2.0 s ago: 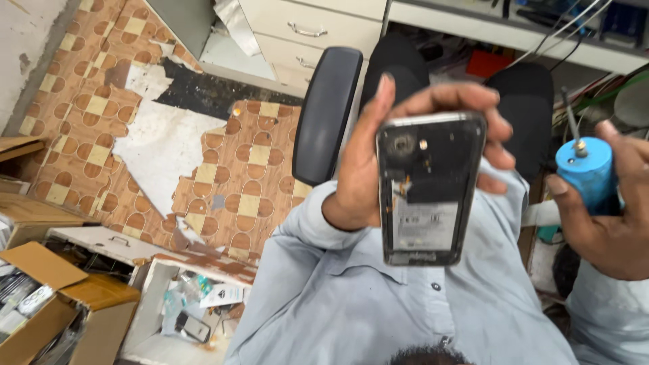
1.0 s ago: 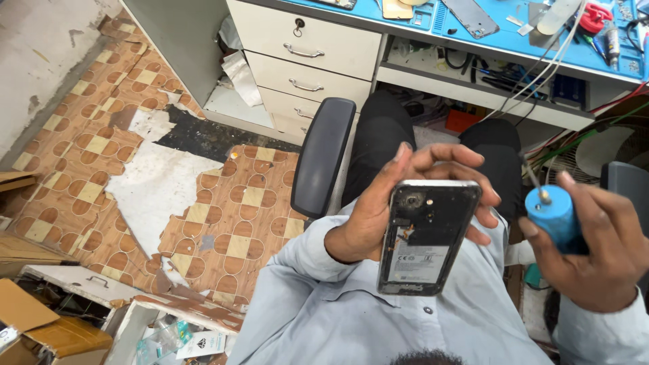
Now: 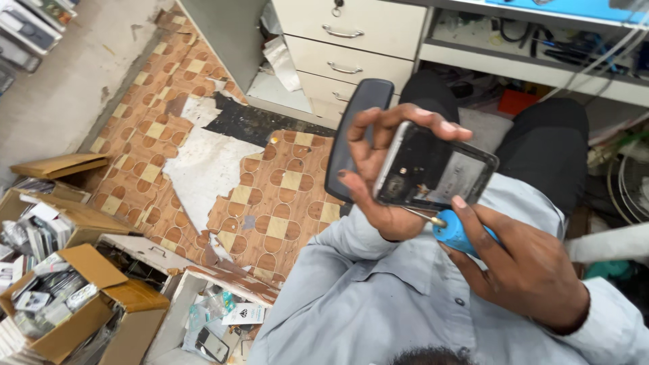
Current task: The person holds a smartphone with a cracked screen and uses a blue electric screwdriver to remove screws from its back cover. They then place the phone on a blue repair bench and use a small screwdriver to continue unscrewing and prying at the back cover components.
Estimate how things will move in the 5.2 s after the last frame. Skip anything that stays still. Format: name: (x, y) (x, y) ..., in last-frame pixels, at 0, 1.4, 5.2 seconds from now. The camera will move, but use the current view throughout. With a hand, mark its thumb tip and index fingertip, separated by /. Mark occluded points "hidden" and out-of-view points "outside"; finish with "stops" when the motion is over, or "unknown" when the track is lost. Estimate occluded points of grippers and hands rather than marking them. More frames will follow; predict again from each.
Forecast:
black smartphone with exposed battery: (436, 172) (616, 5) (586, 41)
blue electric screwdriver: (462, 233) (645, 54) (641, 56)
left hand: (338, 177)/(383, 122) outside unknown
right hand: (450, 249)/(456, 203) (634, 29)/(646, 16) (616, 52)/(628, 39)

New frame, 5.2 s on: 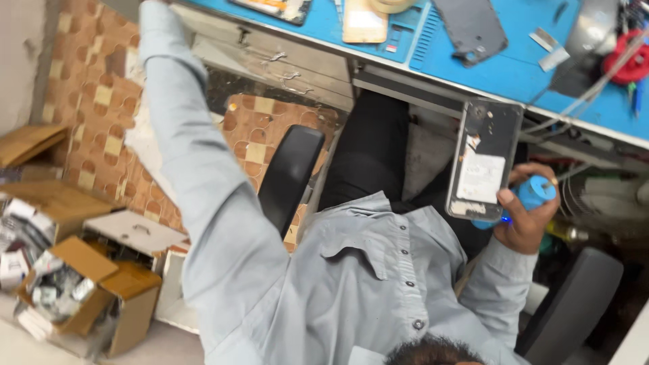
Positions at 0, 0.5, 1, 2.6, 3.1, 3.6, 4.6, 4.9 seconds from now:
black smartphone with exposed battery: (484, 160) (498, 154) hidden (599, 243) (633, 257) outside (578, 248) (518, 176)
blue electric screwdriver: (521, 199) (531, 196) (503, 180) (588, 289) (632, 305) (644, 335) (617, 302) (548, 226)
bunch of white and gray cables: (593, 89) hidden hidden hidden (632, 110) outside outside outside
right hand: (501, 189)/(522, 167) (510, 181)/(538, 164) (525, 154)/(522, 157) (586, 266)/(618, 256) (628, 300)/outside outside (595, 286)/(629, 272) (530, 210)/(562, 191)

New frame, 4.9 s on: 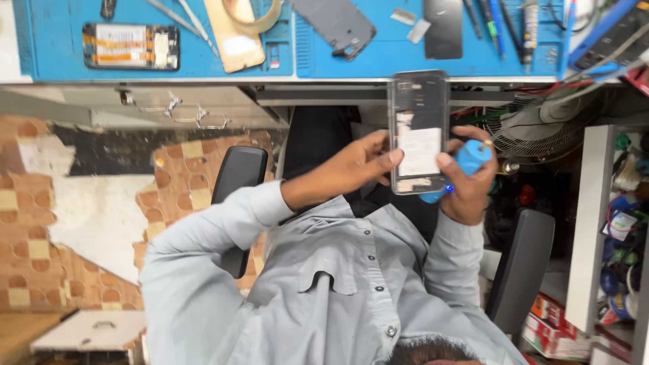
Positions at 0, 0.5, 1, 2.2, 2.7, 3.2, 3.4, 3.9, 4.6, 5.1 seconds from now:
black smartphone with exposed battery: (419, 132) (353, 72) (332, 113) (253, 2) stops
blue electric screwdriver: (461, 167) (415, 70) (387, 123) (425, 118) (407, 158) (414, 140) (401, 153) (412, 151) (356, 153) (349, 150)
left hand: (388, 151)/(398, 140) (331, 152)/(313, 140) (312, 151)/(311, 128) (246, 15)/outside (395, 103)/(407, 109) (393, 72)/(402, 78) (373, 82)/(382, 87) (358, 146)/(366, 142) (371, 168)/(377, 146) (362, 165)/(367, 143)
right hand: (442, 158)/(461, 131) (388, 82)/(397, 52) (363, 124)/(370, 99) (410, 114)/(405, 96) (394, 165)/(379, 154) (398, 156)/(384, 142) (390, 173)/(376, 155) (400, 150)/(399, 130) (553, 89)/(586, 95) (573, 71)/(575, 80)

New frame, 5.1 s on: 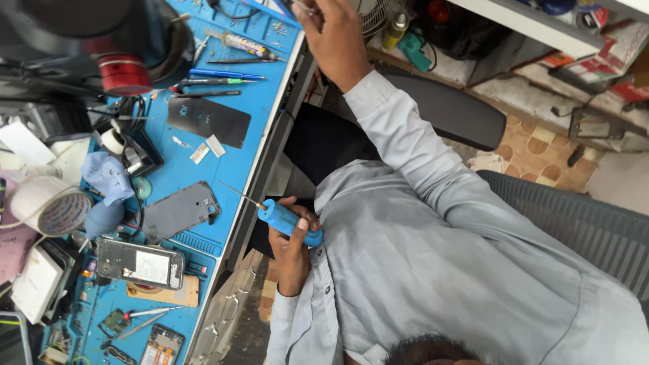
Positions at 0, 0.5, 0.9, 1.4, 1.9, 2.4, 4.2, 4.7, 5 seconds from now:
blue electric screwdriver: (289, 223) (299, 200) (262, 220) (151, 268) (195, 224) (200, 225) hidden hidden hidden
braided charging cable: hidden (318, 127) (251, 137) (269, 216) (317, 138) (308, 141) hidden hidden hidden
left hand: (305, 220)/(292, 200) (325, 202)/(319, 194) (287, 218)/(280, 183) (142, 267)/(153, 241) (170, 224)/(192, 204) (185, 223)/(202, 202) (409, 267)/(441, 197) (413, 226)/(413, 182) (175, 214)/(158, 206)
right hand: (288, 1)/outside (324, 154)/(322, 145) (308, 196)/(298, 152) (334, 211)/(332, 217) (285, 223)/(264, 212) (275, 226)/(252, 225) unknown

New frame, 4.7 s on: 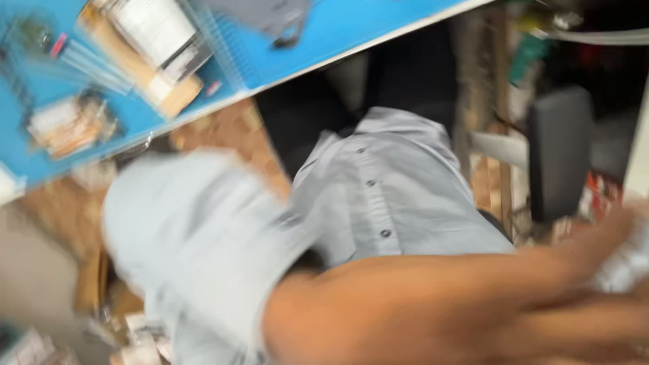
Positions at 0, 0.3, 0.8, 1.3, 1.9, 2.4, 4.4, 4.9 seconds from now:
black smartphone with exposed battery: (152, 22) (152, 22) (152, 22) (152, 22) (152, 22) (152, 22) outside outside
gray phone back panel: (266, 15) (248, 1) outside outside (216, 12) stops
left hand: (539, 308)/(604, 292) (289, 27)/outside (324, 13)/outside (267, 45)/(278, 20) (343, 156)/(352, 140) (182, 104)/(137, 96) unknown

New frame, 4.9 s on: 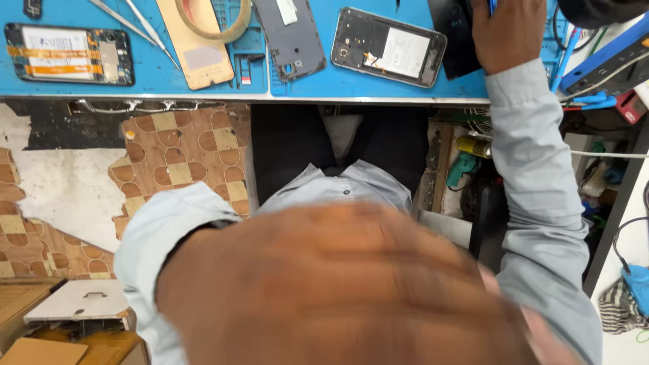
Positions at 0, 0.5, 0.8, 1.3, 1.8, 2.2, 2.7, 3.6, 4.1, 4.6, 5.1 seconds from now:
black smartphone with exposed battery: (388, 48) (388, 48) (388, 48) (388, 48) (373, 68) (374, 56) (374, 56) (374, 56) (367, 57) (363, 54) (362, 53)
small red-capped screwdriver: hidden hidden (474, 21) outside (393, 14) (374, 11) hidden hidden (355, 12) (350, 13) (355, 9)
left hand: outside/(464, 331) (482, 227)/(516, 184) (321, 48)/(324, 7) (318, 87)/(322, 28) (342, 109)/(336, 34) (355, 82)/(352, 11) (490, 166)/(521, 106) (325, 140)/(323, 129) (343, 99)/(326, 40) (342, 99)/(322, 61) (327, 68)/(310, 51)

